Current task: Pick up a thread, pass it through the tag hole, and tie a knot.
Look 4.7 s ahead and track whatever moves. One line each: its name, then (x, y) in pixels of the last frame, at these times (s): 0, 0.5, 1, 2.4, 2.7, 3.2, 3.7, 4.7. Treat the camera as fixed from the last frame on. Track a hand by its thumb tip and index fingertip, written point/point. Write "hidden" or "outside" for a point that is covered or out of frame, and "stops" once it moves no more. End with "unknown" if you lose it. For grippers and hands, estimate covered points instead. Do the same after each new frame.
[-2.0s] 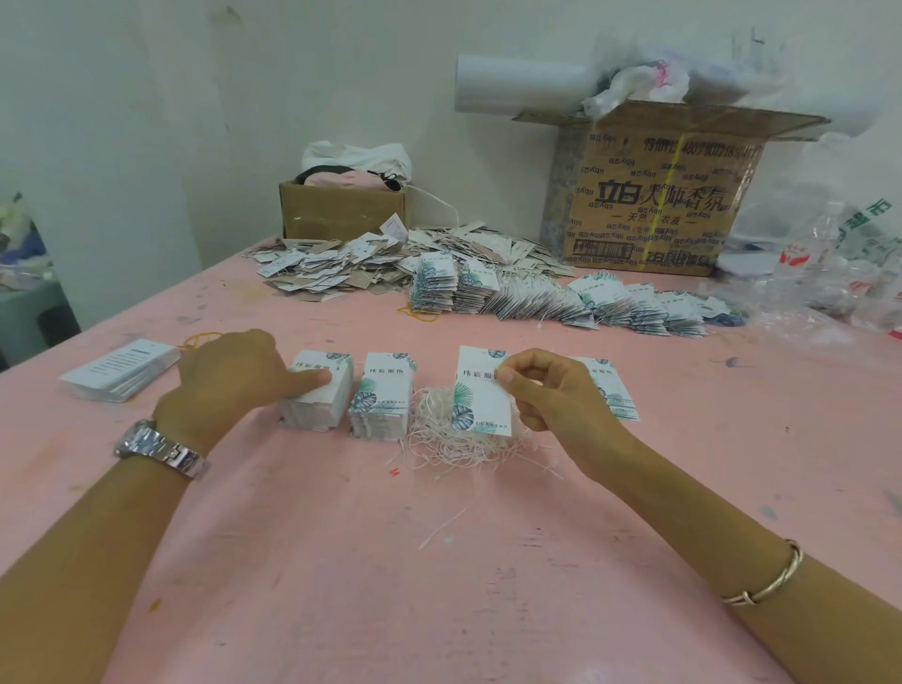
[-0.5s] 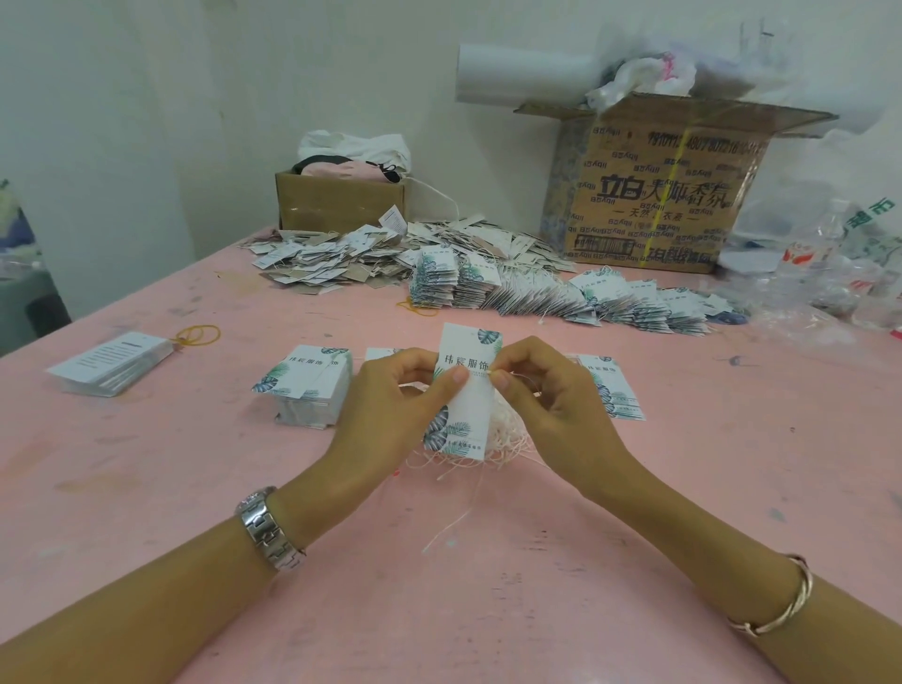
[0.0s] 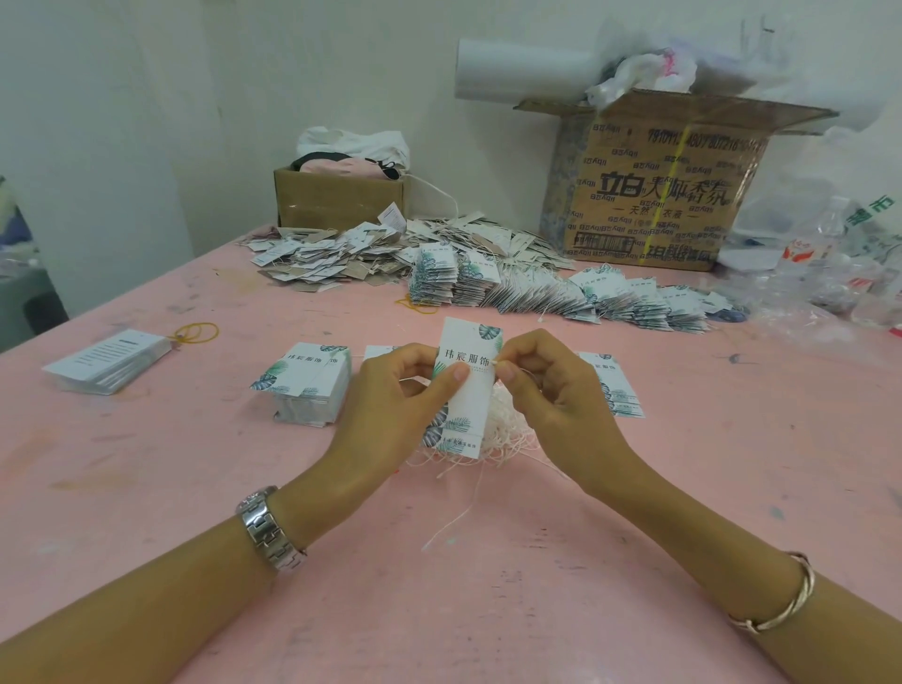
white leaf-print paper tags: (464, 389) (470, 386) (495, 406) (484, 424) (491, 407) (512, 404) (510, 411) (492, 427)
white thread with clasp: hidden hidden hidden (489, 370) (493, 362) (496, 343) (514, 341) (499, 361)
left hand: (462, 366)/(458, 365) (465, 366)/(464, 361) (492, 388)/(498, 379) (484, 370)/(478, 371) (451, 350)/(447, 348) (421, 313)/(417, 316) (474, 336)/(474, 308) (499, 373)/(495, 372)
right hand: (498, 365)/(497, 369) (515, 347)/(517, 349) (528, 363)/(515, 350) (501, 369)/(496, 378) (517, 367)/(520, 374) (544, 348)/(535, 353) (549, 337)/(525, 316) (507, 365)/(505, 356)

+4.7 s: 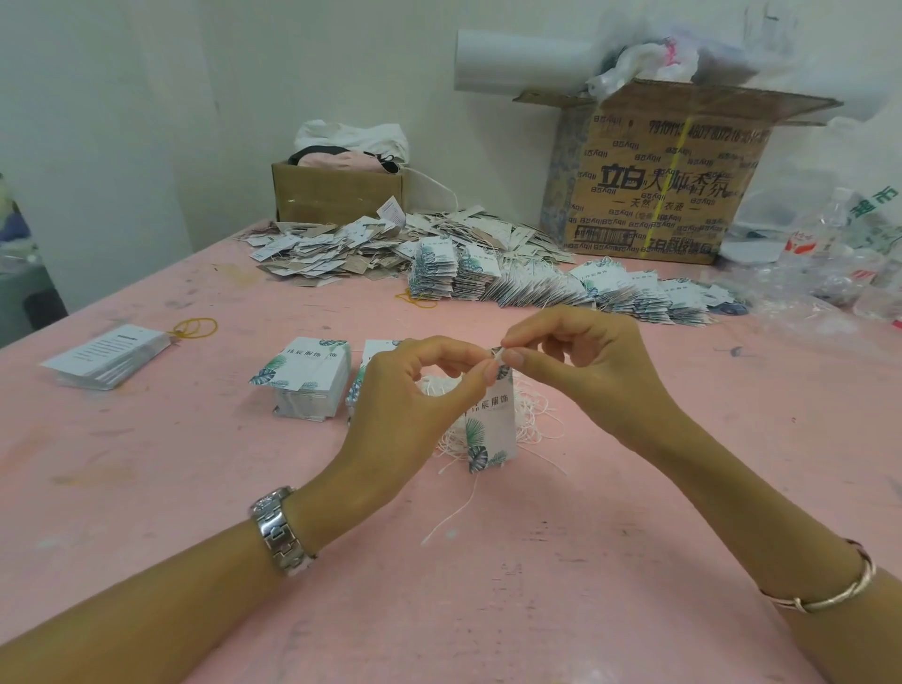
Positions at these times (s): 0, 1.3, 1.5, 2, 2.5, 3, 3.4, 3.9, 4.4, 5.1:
white leaf-print paper tags: (492, 420) (497, 424) (498, 425) (495, 411) (464, 409) (447, 418) (457, 400) (455, 396) (540, 328) (608, 360)
white thread with clasp: (499, 354) (486, 365) (483, 365) (468, 351) (412, 309) (430, 320) (398, 311) (382, 310) (498, 280) (563, 347)
left hand: (499, 365)/(495, 365) (488, 372)/(480, 381) (484, 373)/(474, 380) (468, 344)/(462, 350) (396, 292)/(403, 299) (405, 288)/(410, 293) (358, 274)/(370, 275) (344, 280)/(356, 280) (420, 319)/(415, 325) (455, 348)/(445, 363)
right hand: (507, 358)/(505, 348) (488, 375)/(491, 365) (486, 376)/(489, 366) (509, 348)/(494, 319) (485, 391)/(477, 374) (465, 405)/(455, 400) (475, 384)/(464, 351) (473, 401)/(463, 371) (560, 327)/(551, 313) (631, 360)/(621, 350)

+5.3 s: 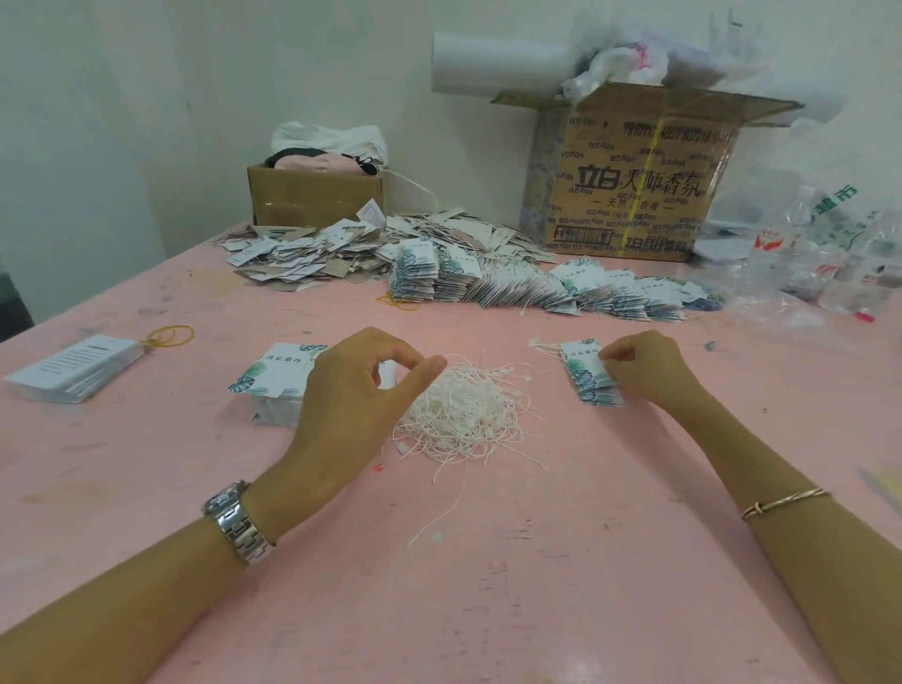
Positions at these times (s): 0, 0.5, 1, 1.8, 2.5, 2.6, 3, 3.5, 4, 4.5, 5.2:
white thread with clasp: hidden hidden (459, 374) (453, 359) (466, 376) (467, 377) (480, 342) (486, 347) (450, 365) (456, 367) (477, 362)
left hand: (442, 357)/(428, 371) (444, 362)/(429, 377) (441, 376)/(443, 360) (438, 350)/(435, 358) (461, 377)/(458, 384) (461, 377)/(458, 384) (442, 355)/(447, 370) (430, 337)/(440, 352) (453, 355)/(450, 398) (463, 372)/(455, 400) (394, 402)/(387, 372)
right hand: (617, 364)/(604, 362) (557, 344)/(548, 340) (465, 376)/(467, 381) (468, 381)/(471, 381) (475, 381)/(474, 374) (470, 379)/(472, 369) (510, 343)/(517, 346) (544, 367)/(555, 374) (450, 375)/(445, 365) (460, 384)/(465, 386) (480, 362)/(488, 370)

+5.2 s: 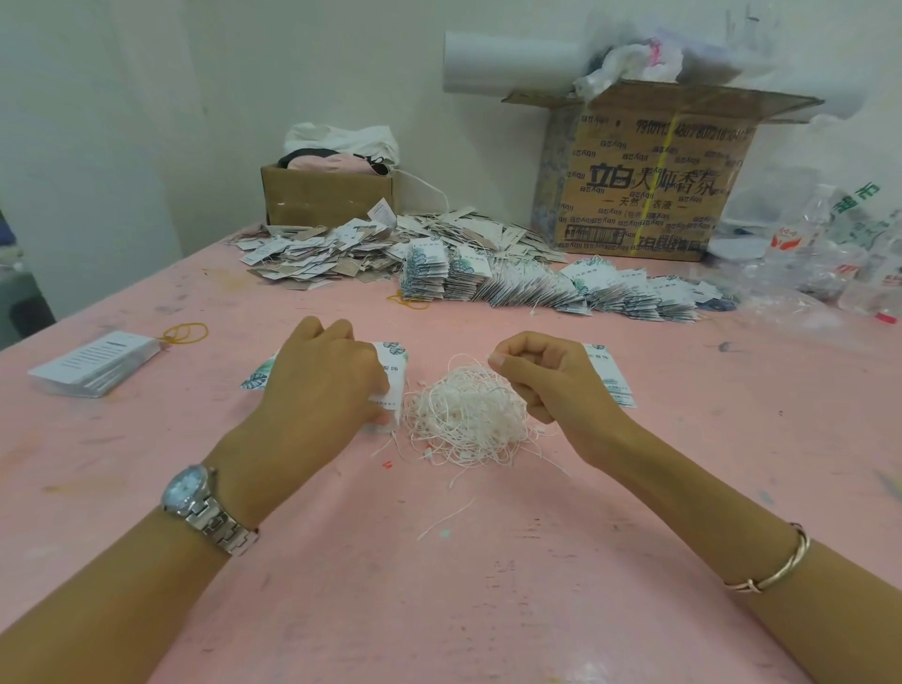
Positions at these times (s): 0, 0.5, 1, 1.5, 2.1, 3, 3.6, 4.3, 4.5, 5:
white leaf-print paper tag: (390, 369) (434, 334) (488, 364) (478, 377) (476, 374) (457, 385) (470, 392) (483, 399) (484, 401) (477, 420)
white leaf-print paper tag: (259, 377) (259, 377) (259, 377) (304, 367) (406, 344) (452, 383) (466, 390) (480, 399) (481, 400) (475, 420)
left hand: (404, 400)/(396, 371) (418, 323)/(409, 336) (452, 347)/(423, 303) (303, 344)/(250, 363) (393, 310)/(395, 327) (449, 345)/(436, 356) (457, 352)/(455, 361) (474, 363)/(467, 369) (478, 359)/(471, 370) (474, 361)/(456, 339)
right hand: (490, 360)/(498, 369) (492, 350)/(501, 362) (503, 345)/(513, 354) (493, 357)/(501, 367) (492, 356)/(499, 365) (477, 368)/(480, 375) (499, 341)/(501, 338) (496, 366)/(505, 345) (499, 375)/(502, 349) (489, 386)/(487, 371)

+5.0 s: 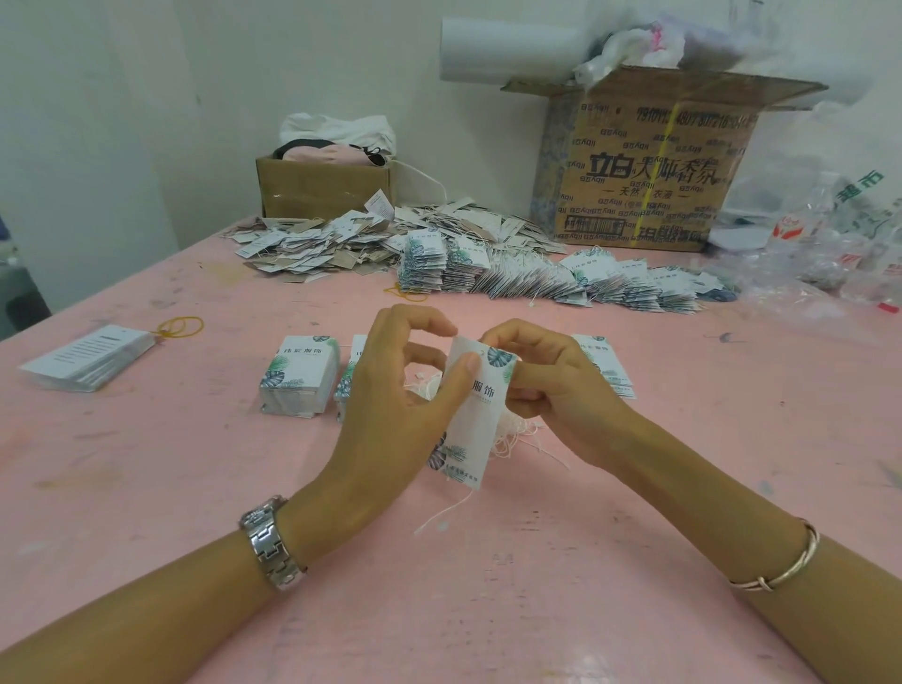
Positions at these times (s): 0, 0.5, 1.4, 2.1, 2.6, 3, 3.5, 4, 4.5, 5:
white leaf-print paper tag: (475, 412) (465, 428) (457, 415) (456, 421) (458, 435) (460, 443) (459, 447) stops
white leaf-print paper tag: (472, 412) (462, 428) (451, 415) (452, 421) (450, 436) (450, 444) (451, 447) (448, 447) stops
white thread with clasp: hidden (476, 352) (513, 351) (494, 351) (488, 359) (488, 358) (488, 362) (485, 362) (483, 375) (482, 368)
left hand: (472, 352)/(453, 330) (471, 354)/(470, 352) (455, 369)/(441, 375) (462, 341)/(464, 326) (476, 348)/(473, 346) (479, 363)/(482, 365) (479, 364)/(479, 369) (481, 364)/(480, 372) (482, 376)/(479, 383) (480, 362)/(476, 362)
right hand: (487, 378)/(485, 362) (483, 368)/(481, 369) (553, 335)/(543, 345) (525, 333)/(487, 321) (510, 344)/(495, 339) (499, 347)/(488, 347) (498, 351)/(490, 355) (491, 355)/(486, 362) (487, 368)/(483, 376) (488, 353)/(481, 357)

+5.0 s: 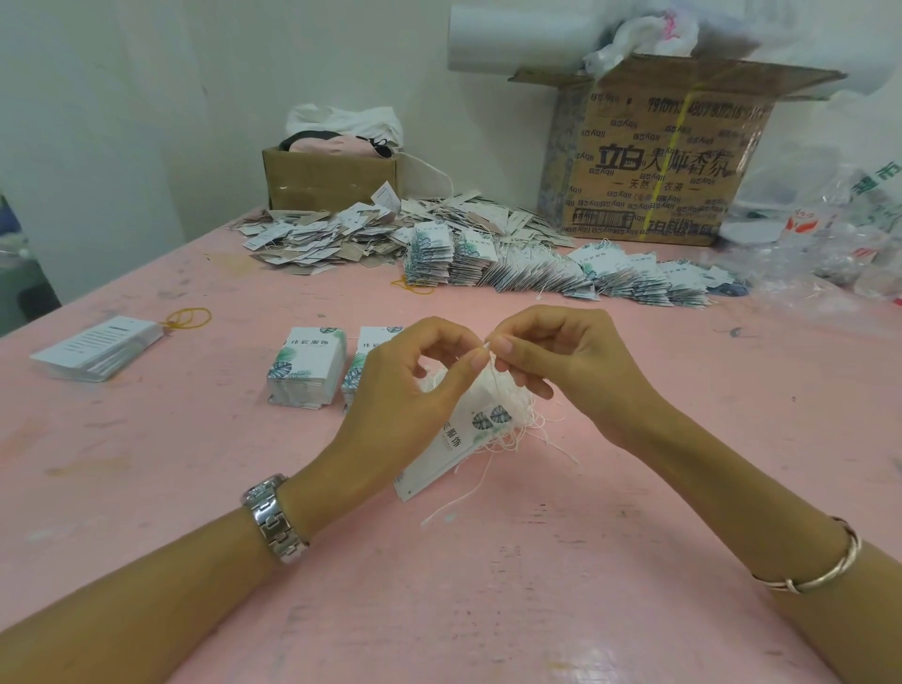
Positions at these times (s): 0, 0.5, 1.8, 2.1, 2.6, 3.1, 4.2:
white leaf-print paper tag: (459, 439) (431, 422) (453, 390) (477, 356) (585, 313) (601, 344) (611, 353)
white leaf-print paper tag: (451, 439) (425, 422) (453, 390) (477, 356) (585, 313) (601, 344) (611, 353)
white thread with clasp: (490, 360) (453, 320) (376, 299) (385, 309) (549, 285) (563, 328) hidden
left hand: (488, 354)/(484, 353) (447, 295)/(448, 299) (347, 277)/(357, 283) (359, 288)/(368, 297) (439, 315)/(414, 304) (442, 319)/(415, 311) (464, 358)/(467, 347)
right hand: (497, 344)/(489, 349) (466, 367)/(483, 350) (464, 387)/(455, 357) (495, 349)/(498, 335) (599, 315)/(601, 297) (622, 342)/(617, 358) (479, 367)/(478, 367)

